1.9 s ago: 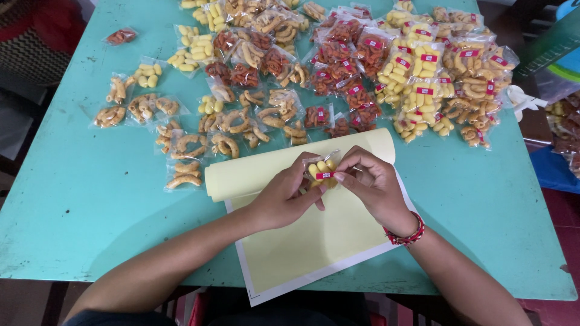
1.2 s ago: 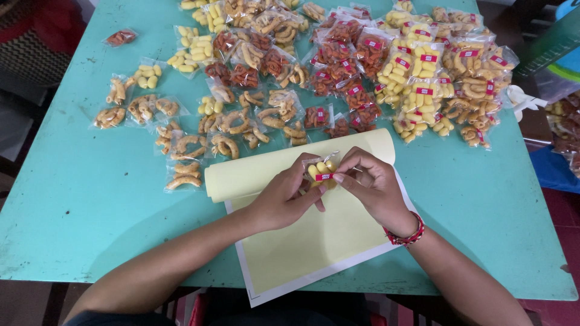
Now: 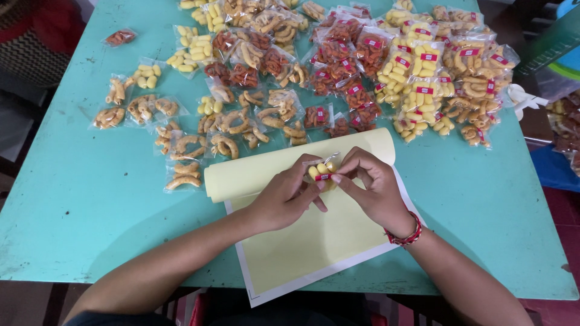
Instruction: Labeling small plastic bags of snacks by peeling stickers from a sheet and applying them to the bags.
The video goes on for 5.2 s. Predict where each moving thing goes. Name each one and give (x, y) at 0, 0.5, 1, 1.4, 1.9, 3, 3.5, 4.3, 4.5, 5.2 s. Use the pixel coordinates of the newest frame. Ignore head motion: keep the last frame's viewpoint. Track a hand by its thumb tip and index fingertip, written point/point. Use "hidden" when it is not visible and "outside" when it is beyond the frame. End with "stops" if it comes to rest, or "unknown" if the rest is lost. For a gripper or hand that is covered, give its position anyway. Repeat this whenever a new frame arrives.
clear bag of yellow snacks: (322, 173) (322, 173) (323, 174) (326, 178) (324, 186) (316, 195) (316, 198) stops
small red label sticker: (324, 177) (324, 177) (326, 179) (327, 184) (328, 189) (317, 193) (316, 195) (316, 195) stops
left hand: (321, 181)/(329, 169) (318, 183)/(327, 169) (317, 186)/(323, 168) (319, 189)/(328, 167) (325, 190)/(319, 186) (315, 183)/(317, 210) (312, 185)/(314, 217) (307, 184)/(311, 217) (307, 183)/(313, 217) (320, 194)/(314, 223)
right hand: (334, 176)/(337, 176) (331, 177)/(336, 177) (333, 175)/(338, 178) (331, 179)/(342, 169) (329, 183)/(334, 185) (322, 184)/(312, 199) (325, 185)/(319, 205) (325, 186)/(316, 205) (326, 186)/(317, 204) (326, 187)/(322, 206)

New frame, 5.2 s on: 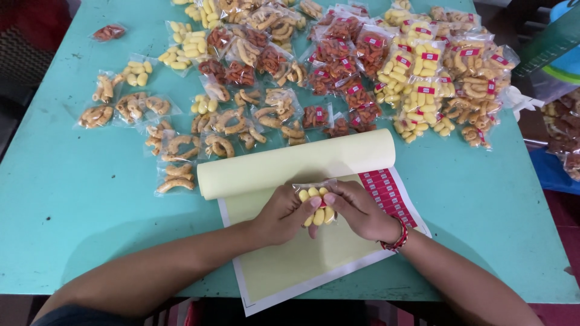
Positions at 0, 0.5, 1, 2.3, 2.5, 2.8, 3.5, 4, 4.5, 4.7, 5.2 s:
clear bag of yellow snacks: (316, 205) (320, 203) (324, 201) (394, 147) (480, 91) (493, 92) (454, 111) (457, 118) stops
small red label sticker: (320, 203) (322, 200) (324, 200) (389, 142) (474, 89) (487, 88) hidden hidden (454, 112) stops
partly rolled yellow sticker sheet: (311, 222) (311, 222) (311, 222) (311, 222) (311, 222) (305, 225) (302, 224) (302, 220) (299, 226) (304, 228) (304, 227)
left hand: (323, 197)/(316, 229) (319, 194)/(316, 230) (320, 195)/(319, 227) (333, 224)/(335, 210) (339, 239)/(340, 225) (341, 247)/(345, 221) (334, 249)/(338, 205) (333, 252)/(324, 165) (331, 255)/(326, 170) (335, 267)/(332, 179) (333, 270)/(333, 189)
right hand: (328, 190)/(323, 210) (331, 186)/(322, 206) (324, 198)/(324, 207) (391, 145)/(392, 138) (462, 96)/(472, 93) (490, 96)/(504, 101) (446, 122)/(454, 131) (430, 132)/(438, 133) (351, 185)/(345, 183) (348, 180)/(342, 176) (347, 179)/(346, 176)

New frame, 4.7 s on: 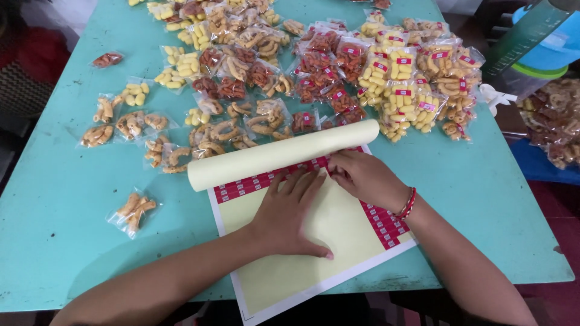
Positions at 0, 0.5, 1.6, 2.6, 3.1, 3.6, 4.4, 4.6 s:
small red label sticker: (332, 169) (334, 171) (344, 173) (326, 189) (318, 195) (321, 197) stops
left hand: (332, 259)/(323, 177) (330, 261)/(325, 186) (332, 258)/(324, 188) (326, 216)/(313, 186) (319, 201)/(310, 191) (321, 198)/(315, 188) (325, 196)/(319, 193) (324, 199)/(318, 197)
right hand: (338, 178)/(333, 174) (338, 177)/(337, 175) (341, 175)/(343, 177) (331, 182)/(329, 183) (322, 194)/(329, 200) (324, 196)/(330, 207) (324, 183)/(318, 190) (320, 186)/(313, 195)

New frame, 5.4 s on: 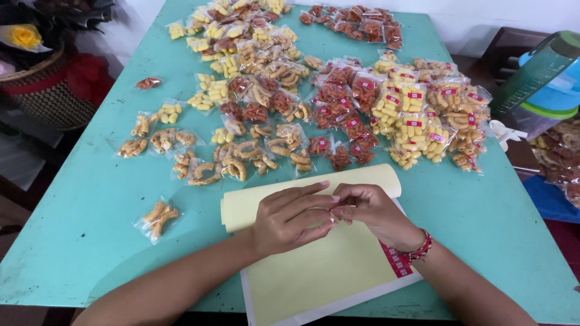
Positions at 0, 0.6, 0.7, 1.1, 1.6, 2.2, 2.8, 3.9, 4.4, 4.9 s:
small red label sticker: (333, 217) (336, 202) (339, 198) (338, 193) (335, 197) (333, 201) (333, 199) stops
small bag of pale tan snacks: (234, 126) (234, 126) (234, 126) (234, 126) (234, 126) (232, 129) (229, 135) (232, 126) (240, 134) (249, 133)
left hand: (338, 219)/(331, 215) (331, 211)/(321, 200) (320, 196)/(312, 180) (243, 137)/(229, 117) (225, 137)/(213, 123) (227, 129)/(223, 127) (219, 119)/(215, 127) (236, 123)/(224, 120) (247, 126)/(238, 106) (263, 102)/(247, 98)
right hand: (332, 210)/(332, 211) (343, 199)/(343, 198) (346, 196)/(346, 194) (346, 192)/(345, 190) (344, 194)/(343, 193) (342, 197)/(341, 196) (342, 196)/(341, 194) (341, 196)/(340, 194) (345, 194)/(344, 191) (346, 194)/(345, 191)

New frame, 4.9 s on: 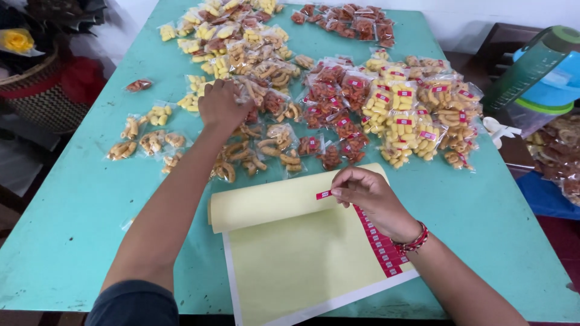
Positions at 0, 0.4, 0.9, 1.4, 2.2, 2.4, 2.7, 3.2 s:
clear bag of yellow snacks: (189, 102) (193, 106) (196, 111) (192, 109) (284, 147) (300, 163) (304, 188) (306, 193)
left hand: (254, 101)/(237, 98) (212, 100)/(194, 92) (210, 109)/(180, 106) (203, 120)/(181, 104) (288, 153)/(274, 143) (305, 164)/(283, 137) (316, 192)/(309, 164) (316, 201)/(312, 174)

